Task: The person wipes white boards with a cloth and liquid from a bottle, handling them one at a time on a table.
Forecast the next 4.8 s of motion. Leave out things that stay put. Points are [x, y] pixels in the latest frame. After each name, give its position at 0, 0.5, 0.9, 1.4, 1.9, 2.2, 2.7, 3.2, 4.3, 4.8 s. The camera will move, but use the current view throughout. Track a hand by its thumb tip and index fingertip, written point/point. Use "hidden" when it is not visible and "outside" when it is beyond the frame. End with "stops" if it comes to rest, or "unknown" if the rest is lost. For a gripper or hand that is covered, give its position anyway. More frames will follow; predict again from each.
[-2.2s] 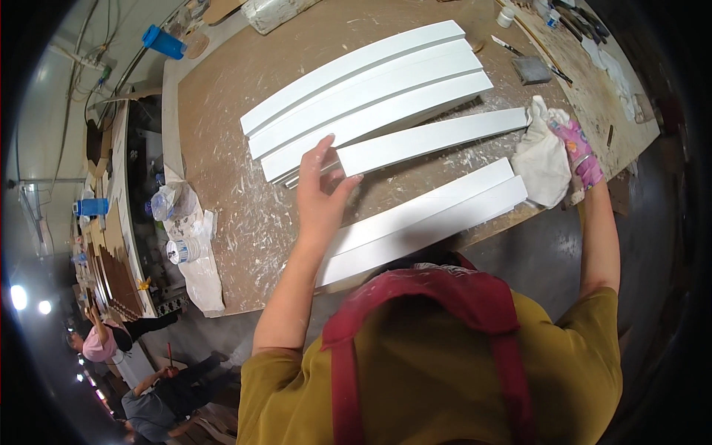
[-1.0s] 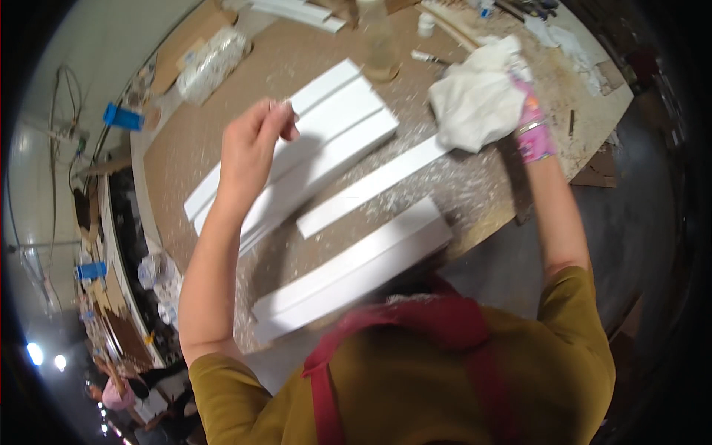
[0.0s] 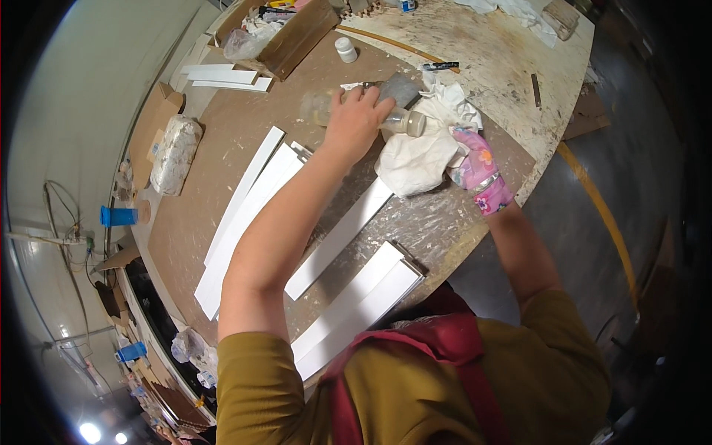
white cloth rag: [425, 145] [423, 147] [418, 147] [402, 133] [488, 115] [506, 140] [389, 164] [323, 258] [319, 249] [366, 172]
clear plastic bottle: [362, 113] [336, 101] [343, 97] [342, 99] [318, 97] [328, 107] stops
long white board: [343, 234] [343, 234] [343, 234] [343, 234] [343, 234] [343, 234] [333, 253] [366, 228] [355, 228] [367, 238]
left hand: [374, 121]/[389, 102] [354, 113]/[379, 100] [360, 107]/[385, 96] [349, 109]/[367, 83] [323, 81]/[297, 56] [287, 267]/[284, 252] [310, 306]/[292, 288] [324, 311]/[298, 291] [300, 299]/[319, 301] [319, 319]/[328, 310]
right hand: [452, 129]/[437, 117] [454, 126]/[433, 117] [452, 125]/[427, 116] [441, 105]/[412, 102] [532, 102]/[514, 92] [545, 125]/[528, 115] [409, 185]/[392, 150] [369, 253]/[338, 231] [341, 249]/[326, 228] [389, 191]/[375, 163]

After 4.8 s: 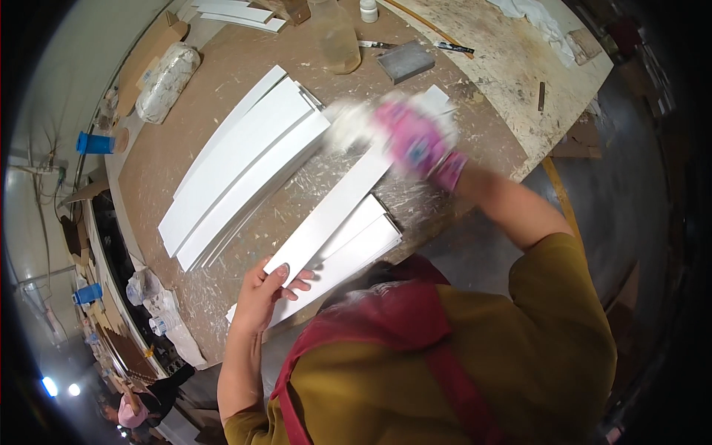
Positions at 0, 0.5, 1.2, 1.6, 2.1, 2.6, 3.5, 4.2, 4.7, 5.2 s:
white cloth rag: [365, 122] [466, 127] [431, 184] [321, 252] [366, 218] [452, 177] [412, 186] [367, 68] [377, 105] [226, 205]
long white board: [354, 187] [315, 189] [294, 266] [290, 276] [290, 276] [290, 276] [300, 261] [308, 258] stops
long white board: [251, 182] [251, 182] [251, 182] [251, 182] [251, 182] [251, 182] [251, 182] [251, 182] [236, 179] [314, 165]
left hand: [289, 265]/[297, 258] [232, 260]/[238, 250] [230, 312]/[229, 303] [315, 302]/[283, 262] [320, 296]/[285, 262] [321, 298]/[284, 262] [210, 310]/[225, 290] [169, 247]/[153, 235] [177, 263]/[155, 246] [243, 247]/[221, 219]
right hand: [385, 146]/[375, 116] [469, 111]/[455, 95] [445, 177]/[415, 173] [324, 285]/[308, 266] [354, 246]/[356, 222] [440, 182]/[433, 152] [420, 194]/[413, 168] [362, 35]/[357, 30] [390, 87]/[368, 75] [255, 249]/[219, 205]

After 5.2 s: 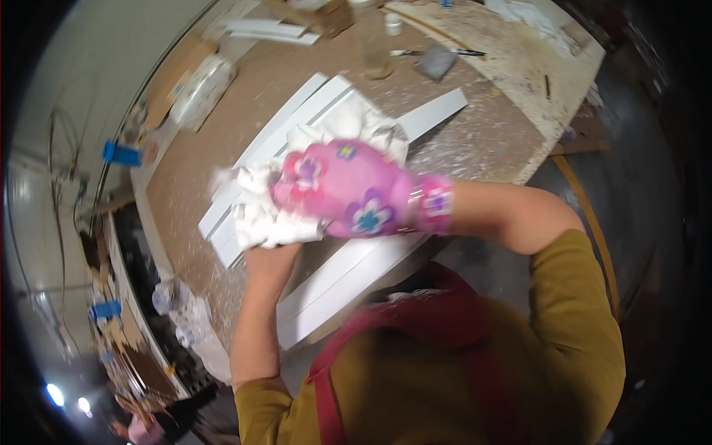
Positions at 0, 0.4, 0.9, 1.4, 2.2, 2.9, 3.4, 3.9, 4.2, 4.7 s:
white cloth rag: [306, 167] [455, 93] [494, 97] [427, 112] [518, 105] [470, 181] [448, 105] [442, 135] [487, 121] [464, 100]
long white board: [373, 150] [375, 150] [393, 136] [407, 171] [414, 149] [341, 252] [362, 248] stops
long white board: hidden [303, 173] [303, 173] [303, 173] [303, 173] [303, 173] [303, 173] [306, 190] [366, 161] [386, 151]
left hand: [308, 222]/[287, 192] [315, 216]/[294, 184] [312, 194]/[308, 187] [334, 203]/[344, 226] [329, 190]/[337, 204] [259, 309]/[264, 304] [209, 261]/[212, 254] [229, 255]/[221, 247] [287, 219]/[265, 193] [330, 205]/[310, 178]
right hand: [332, 211]/[298, 168] [449, 97]/[447, 86] [488, 92]/[487, 74] [434, 136]/[426, 110] [516, 88]/[509, 95] [475, 169]/[455, 160] [451, 80]/[436, 77] [448, 111]/[432, 108] [489, 105]/[478, 92] [460, 116]/[456, 98]

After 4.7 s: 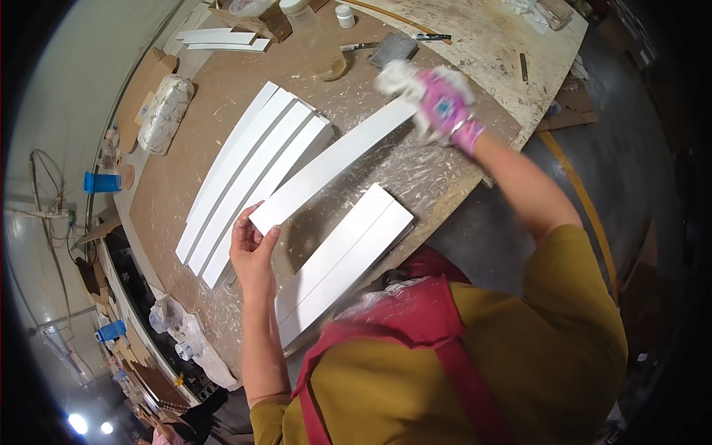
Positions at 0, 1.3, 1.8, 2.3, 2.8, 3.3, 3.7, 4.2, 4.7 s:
white cloth rag: [414, 91] [250, 186] [284, 182] [287, 210] [389, 109] [373, 101] [433, 70] [451, 146] [434, 219]
long white board: [338, 158] [338, 146] [340, 149] [348, 163] [333, 168] [347, 174] [358, 153] [320, 244] [323, 290]
left hand: [278, 233]/[256, 208] [284, 216]/[263, 194] [299, 230]/[278, 202] [302, 240]/[282, 209] [281, 220]/[297, 226] [284, 226]/[314, 238] [290, 229]/[302, 236] [227, 317]/[243, 314] [258, 351]/[252, 348]
right hand: [411, 110]/[405, 91] [282, 216]/[257, 191] [327, 186]/[310, 147] [336, 213]/[306, 180] [386, 113]/[371, 89] [382, 121]/[370, 94] [431, 75]/[429, 57] [463, 129]/[437, 123] [436, 208]/[423, 198]

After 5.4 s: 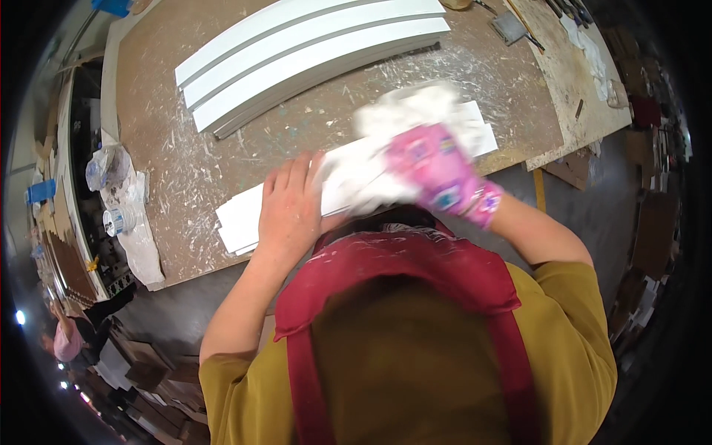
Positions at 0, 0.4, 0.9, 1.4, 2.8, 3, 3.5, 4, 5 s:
white cloth rag: [389, 145] [518, 111] [481, 112] [487, 110] [479, 110] [512, 131] [489, 88] [480, 110] [479, 110]
left hand: [337, 213]/[319, 156] [327, 184]/[318, 152] [370, 160]/[359, 160] [372, 161]/[355, 153] [430, 124]/[417, 119] [375, 94]/[375, 70] [324, 219]/[303, 160] [344, 194]/[334, 136] [373, 185]/[372, 128]
right hand: [398, 172]/[397, 140] [520, 113]/[518, 93] [474, 124]/[492, 103] [477, 125]/[487, 103] [474, 127]/[495, 106] [524, 127]/[520, 112] [496, 124]/[498, 98] [478, 126]/[498, 93] [476, 124]/[499, 97]

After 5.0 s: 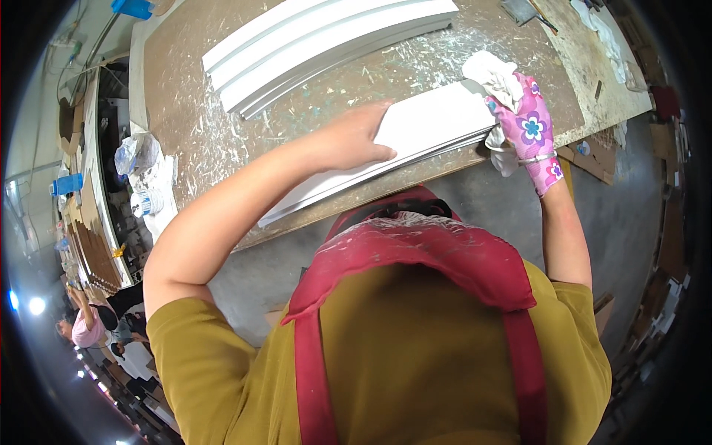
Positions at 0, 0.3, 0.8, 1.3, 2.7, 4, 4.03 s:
white cloth rag: [494, 87] [492, 84] [494, 83] [542, 99] [556, 87] [549, 49] [548, 53]
left hand: [392, 156]/[391, 104] [368, 148]/[370, 110] [398, 133]/[400, 107] [358, 166]/[333, 102] [352, 185]/[332, 124] [512, 22]/[531, 10] [512, 25]/[533, 16]
right hand: [492, 100]/[512, 73] [492, 98]/[513, 72] [493, 101]/[511, 74] [535, 100]/[537, 76] [569, 69]/[563, 60] [565, 56]/[553, 46] [562, 60]/[552, 52]

